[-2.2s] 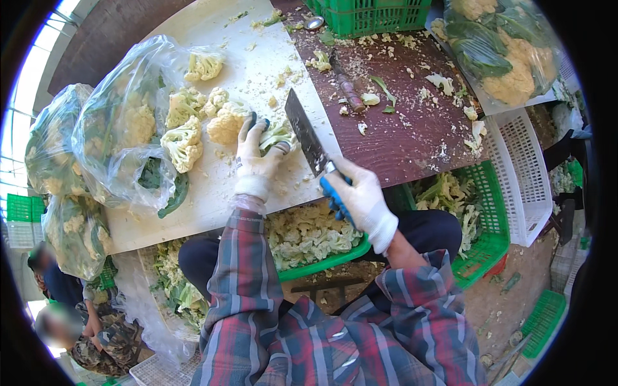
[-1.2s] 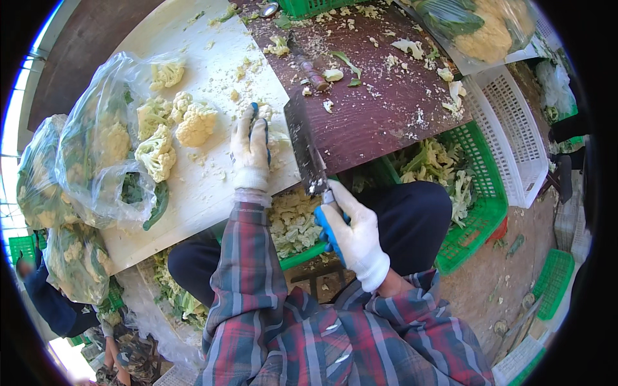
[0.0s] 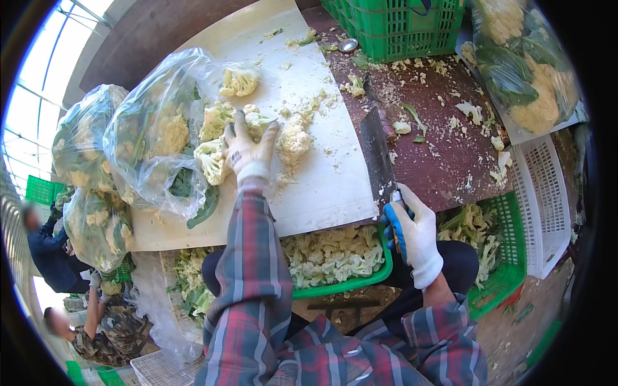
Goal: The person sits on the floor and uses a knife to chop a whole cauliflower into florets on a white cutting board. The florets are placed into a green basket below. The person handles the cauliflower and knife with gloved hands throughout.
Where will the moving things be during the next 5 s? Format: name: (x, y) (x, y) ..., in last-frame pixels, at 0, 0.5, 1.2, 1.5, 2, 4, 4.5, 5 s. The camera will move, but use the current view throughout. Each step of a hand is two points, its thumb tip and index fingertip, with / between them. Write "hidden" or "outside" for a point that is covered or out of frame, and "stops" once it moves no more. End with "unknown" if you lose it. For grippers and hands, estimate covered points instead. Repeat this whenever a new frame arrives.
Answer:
broad-bladed cleaver: (380, 164) (369, 165) (342, 158) (334, 190) (340, 192) (330, 182) (335, 179) (331, 194)
large rounded cauliflower piece: (257, 127) (230, 134) (302, 191) (307, 191) (297, 188) (291, 206) (295, 193) (297, 185)
left hand: (274, 130)/(236, 116) (237, 138)/(210, 125) (316, 203)/(285, 175) (295, 167)/(272, 143) (304, 155)/(307, 137) (283, 200)/(261, 187) (290, 191)/(266, 169) (288, 165)/(283, 147)
right hand: (390, 203)/(387, 185) (382, 212)/(381, 189) (353, 195)/(354, 181) (351, 237)/(351, 217) (350, 236)/(349, 218) (322, 224)/(324, 210) (330, 228)/(336, 208) (344, 255)/(349, 224)

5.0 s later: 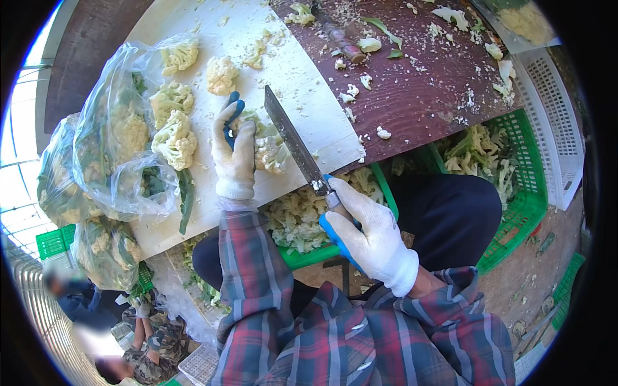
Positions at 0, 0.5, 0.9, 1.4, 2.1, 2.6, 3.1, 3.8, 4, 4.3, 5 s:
broad-bladed cleaver: (297, 147) (302, 148) (295, 150) (291, 146) (357, 67) (411, 45) (342, 86) (378, 55) (356, 65) (345, 78) (284, 131)
large rounded cauliflower piece: (264, 145) (267, 145) (270, 144) (272, 142) (238, 94) (235, 91) (258, 57) stops
branching cauliflower wedge: (175, 141) (175, 141) (175, 141) (175, 141) (175, 141) (175, 141) (175, 141) (175, 141) (175, 141) (176, 129) (248, 132)
left hand: (247, 125)/(236, 107) (250, 124)/(238, 104) (254, 121)/(242, 102) (266, 122)/(253, 102) (233, 95)/(196, 89) (289, 104)/(274, 88) (335, 109)/(325, 99) (246, 122)/(202, 125) (242, 89)/(200, 83) (189, 123)/(153, 135) (237, 150)/(196, 117)
right hand: (331, 217)/(329, 178) (333, 222)/(334, 187) (329, 223)/(328, 183) (320, 202)/(325, 173) (383, 118)/(380, 95) (433, 101)/(428, 79) (378, 144)/(373, 119) (403, 112)/(400, 85) (388, 116)/(387, 89) (371, 133)/(370, 106) (317, 183)/(316, 158)

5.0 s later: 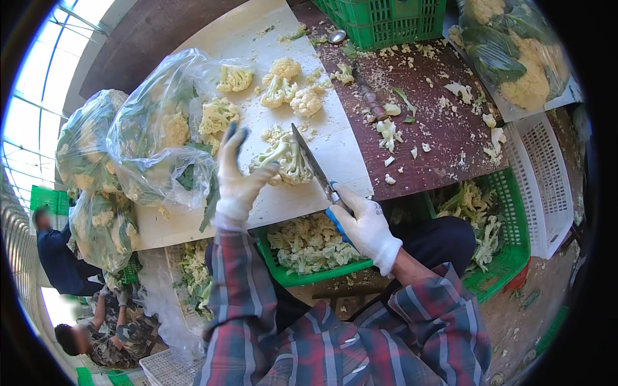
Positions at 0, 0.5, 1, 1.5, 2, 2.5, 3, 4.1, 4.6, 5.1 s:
broad-bladed cleaver: (313, 164) (317, 170) (303, 173) (302, 169) (292, 160) (371, 134) (367, 132) (318, 172) (312, 170) (309, 170)
branching cauliflower wedge: (283, 159) (278, 164) (281, 168) (285, 168) (287, 168) (275, 160) (256, 118) stops
pale yellow cauliflower chunk: (219, 118) (219, 118) (219, 118) (219, 118) (219, 118) (219, 118) (223, 117) (283, 182) (282, 175) (286, 173)
left hand: (270, 171)/(243, 135) (273, 152)/(258, 138) (254, 142)/(257, 134) (263, 144)/(262, 138) (275, 152)/(265, 141) (279, 147)/(248, 142) (218, 106)/(192, 103) (274, 144)/(269, 142) (271, 168)/(265, 145) (274, 164)/(272, 145)
right hand: (331, 209)/(332, 190) (334, 211)/(334, 196) (327, 228)/(328, 201) (326, 219)/(324, 202) (309, 191)/(311, 185) (377, 167)/(370, 161) (379, 170)/(376, 156) (329, 211)/(327, 198) (334, 227)/(336, 200) (329, 226)/(330, 202)

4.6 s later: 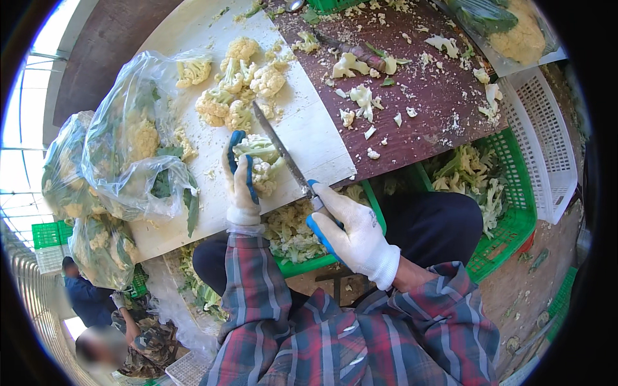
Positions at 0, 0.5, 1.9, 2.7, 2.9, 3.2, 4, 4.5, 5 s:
broad-bladed cleaver: (285, 156) (274, 152) (294, 84) (287, 96) (269, 108) (280, 159) (298, 138) (282, 141) (263, 141)
pale yellow cauliflower chunk: (259, 162) (264, 159) (229, 120) (229, 120) hidden hidden hidden hidden hidden
fan-shaped cauliflower wedge: (192, 71) (192, 71) (198, 68) (144, 100) (176, 132) (263, 165) (255, 150) stops
clear plastic bag of cauliflower: (133, 140) (133, 140) (133, 140) (119, 139) (121, 128) (132, 137) stops
left hand: (244, 158)/(235, 134) (246, 154)/(243, 133) (207, 71)/(177, 70) (141, 113)/(135, 111) (156, 143)/(159, 127) (253, 159)/(248, 148) (234, 134)/(230, 117) (230, 140)/(233, 124) (237, 137)/(236, 122)
right hand: (317, 217)/(317, 185) (311, 215)/(310, 188) (347, 149)/(348, 133) (331, 152)/(332, 135) (328, 172)/(326, 144) (312, 197)/(311, 177) (315, 200)/(314, 171) (311, 214)/(310, 182) (298, 216)/(301, 187)

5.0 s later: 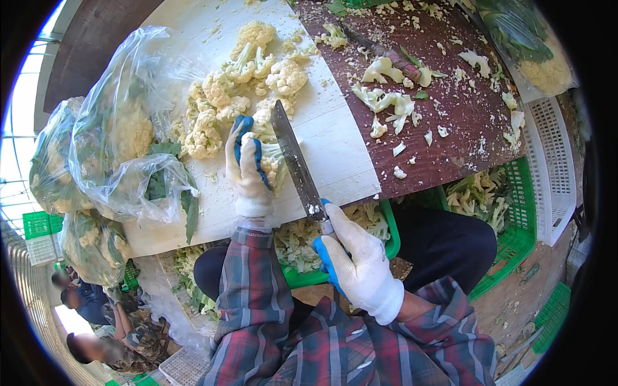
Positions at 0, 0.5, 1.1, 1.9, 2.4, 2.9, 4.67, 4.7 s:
broad-bladed cleaver: (298, 166) (288, 153) (401, 90) (386, 41) (452, 61) stops
small curved knife: (388, 56) (388, 56) (388, 56) (385, 49) (382, 44) (389, 53) (368, 140) (362, 144)
fan-shaped cauliflower wedge: (269, 159) (265, 166) (266, 151) (228, 113) (231, 105) (231, 105) hidden hidden
bunch of cauliflower stem scraps: (386, 95) (386, 95) (386, 95) (386, 95) (386, 95) (398, 98) hidden hidden
left hand: (247, 141)/(244, 122) (258, 136)/(255, 120) (256, 121)/(245, 112) (257, 146)/(233, 125) (269, 146)/(236, 126) (403, 111)/(375, 60) (261, 156)/(234, 143) (252, 150)/(222, 140)
right hand: (320, 241)/(324, 206) (305, 204)/(313, 182) (414, 145)/(410, 121) (413, 95)/(409, 69) (398, 65)/(402, 50) (402, 77)/(414, 70) (385, 163)/(377, 145) (379, 164)/(370, 147)

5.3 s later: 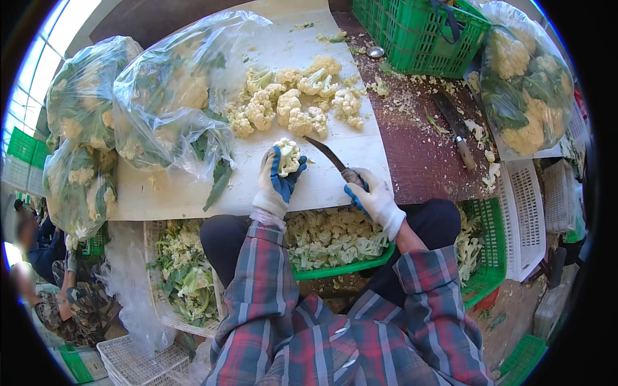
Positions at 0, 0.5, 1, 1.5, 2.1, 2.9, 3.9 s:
small curved knife: (340, 166) (370, 178) (328, 190) (328, 186) (328, 187) (330, 188) (368, 178)
small cauliflower floret: (286, 156) (301, 169) (299, 172) (304, 170) (304, 167) (306, 167) hidden
left hand: (269, 148)/(281, 143) (300, 172)/(289, 154) (289, 173)/(279, 162) (295, 171)/(286, 165) (295, 174)/(289, 169) (299, 173)/(292, 167) (313, 147)/(292, 120)
right hand: (346, 184)/(346, 172) (374, 198)/(375, 189) (335, 213)/(340, 188) (334, 209)/(338, 185) (337, 213)/(340, 188) (336, 211)/(339, 190) (373, 199)/(372, 191)

